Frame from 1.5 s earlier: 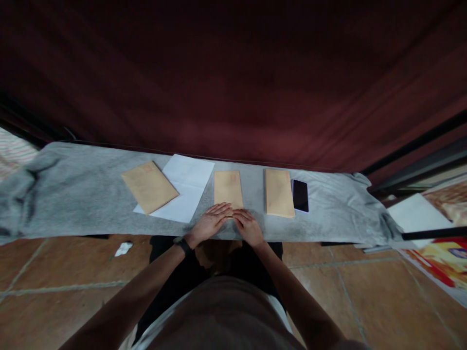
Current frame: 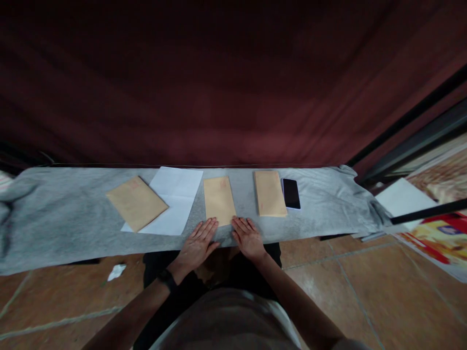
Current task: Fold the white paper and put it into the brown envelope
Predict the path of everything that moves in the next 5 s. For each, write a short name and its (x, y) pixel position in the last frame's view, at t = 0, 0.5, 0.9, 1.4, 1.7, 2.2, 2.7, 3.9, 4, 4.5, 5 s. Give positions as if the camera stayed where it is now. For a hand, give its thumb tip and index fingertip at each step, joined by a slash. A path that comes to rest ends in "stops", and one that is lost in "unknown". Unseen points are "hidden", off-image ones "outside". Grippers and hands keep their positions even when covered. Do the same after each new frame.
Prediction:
brown envelope: (220, 200) (220, 200) (220, 200) (219, 199) (211, 193) (219, 200) stops
left hand: (218, 242)/(219, 224) (229, 241)/(229, 224) (220, 241)/(223, 224) (220, 235)/(224, 226) (222, 225)/(222, 222) (221, 218)/(221, 224) (219, 232)/(222, 236) (228, 220)/(234, 209) (227, 226)/(233, 214) (212, 238)/(224, 229) (220, 239)/(226, 228)
right hand: (233, 233)/(230, 222) (233, 233)/(229, 221) (232, 233)/(227, 222) (235, 218)/(233, 216) (226, 217)/(225, 217) (227, 224)/(220, 217) (223, 239)/(219, 228) (231, 231)/(224, 231) (233, 230)/(225, 232) (239, 226)/(231, 223) (230, 229)/(222, 224)

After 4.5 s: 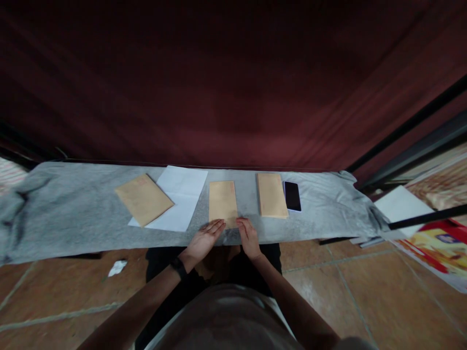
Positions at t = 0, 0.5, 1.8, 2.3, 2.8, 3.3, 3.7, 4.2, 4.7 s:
left hand: (215, 235)/(227, 228) (223, 237)/(229, 226) (233, 246)/(235, 229) (225, 246)/(229, 229) (231, 221)/(234, 208) (237, 195)/(236, 185) (231, 215)/(235, 202) (228, 242)/(229, 221) (226, 243)/(226, 221)
right hand: (242, 225)/(234, 222) (233, 227)/(226, 222) (224, 216)/(219, 207) (226, 241)/(227, 222) (228, 245)/(228, 228) (228, 244)/(228, 225) (229, 243)/(228, 226) (231, 231)/(227, 220) (224, 240)/(228, 221)

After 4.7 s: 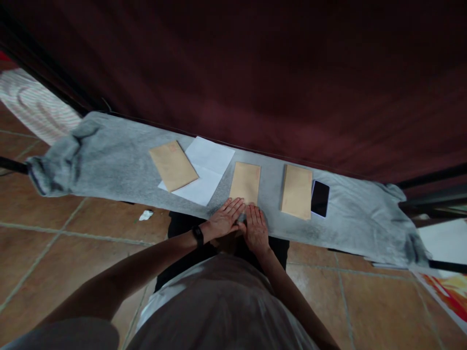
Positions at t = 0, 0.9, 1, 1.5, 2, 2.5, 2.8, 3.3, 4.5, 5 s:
left hand: (241, 226)/(245, 206) (232, 223)/(238, 206) (234, 223)/(238, 206) (235, 225)/(240, 210) (235, 224)/(242, 209) (235, 224)/(242, 209) (235, 224)/(242, 209) (235, 224)/(241, 209) (248, 202)/(250, 187) (254, 193)/(252, 178)
right hand: (240, 224)/(247, 207) (234, 226)/(241, 210) (238, 225)/(245, 210) (241, 214)/(244, 202) (246, 196)/(252, 185) (247, 186)/(254, 175) (248, 183)/(255, 172) (244, 204)/(249, 191) (240, 225)/(243, 210) (241, 226)/(244, 209)

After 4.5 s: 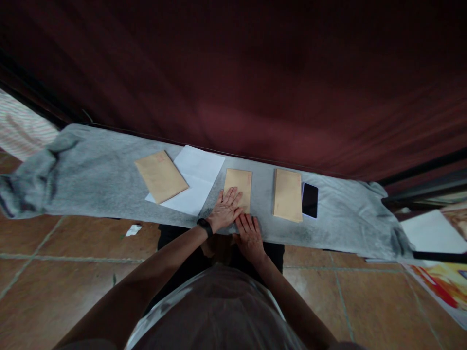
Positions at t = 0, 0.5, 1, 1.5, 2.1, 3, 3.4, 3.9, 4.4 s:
left hand: (240, 210)/(242, 194) (246, 200)/(243, 185) (246, 195)/(242, 181) (247, 196)/(249, 186) (235, 232)/(238, 214) stops
right hand: (234, 234)/(236, 218) (234, 235)/(236, 217) (235, 235)/(236, 216) (235, 235)/(236, 216) (235, 233)/(238, 217) (275, 214)/(288, 206) (274, 209)/(289, 207) unknown

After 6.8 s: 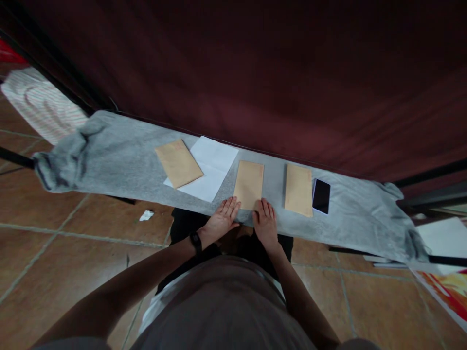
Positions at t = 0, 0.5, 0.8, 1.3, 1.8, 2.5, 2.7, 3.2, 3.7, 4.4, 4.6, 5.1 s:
left hand: (237, 223)/(240, 204) (237, 223)/(242, 205) (239, 222)/(242, 206) (241, 219)/(242, 205) (242, 198)/(240, 198) (240, 200)/(236, 196) (239, 197)/(239, 194) (259, 187)/(262, 177) (259, 184)/(261, 174) (245, 200)/(252, 190) (243, 208)/(251, 198) unknown
right hand: (255, 213)/(257, 202) (252, 212)/(253, 202) (256, 207)/(262, 199) (255, 202)/(256, 198) (256, 203)/(257, 202) (246, 211)/(247, 197) (244, 213)/(246, 199) (243, 212)/(245, 201) (243, 212)/(246, 198) (247, 218)/(244, 208) (247, 219)/(245, 208) (250, 215)/(247, 205)

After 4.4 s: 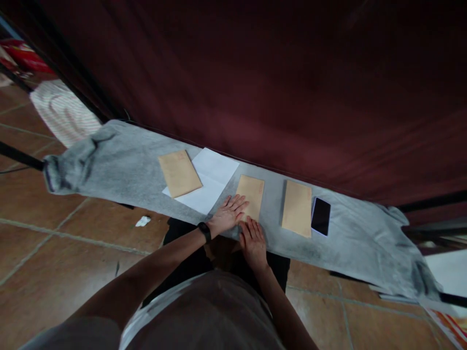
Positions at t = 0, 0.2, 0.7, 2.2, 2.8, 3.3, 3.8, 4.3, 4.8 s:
right hand: (242, 235)/(241, 224) (243, 236)/(241, 224) (246, 232)/(243, 221) (262, 217)/(263, 217) (261, 222)/(264, 225) (261, 221)/(262, 225) unknown

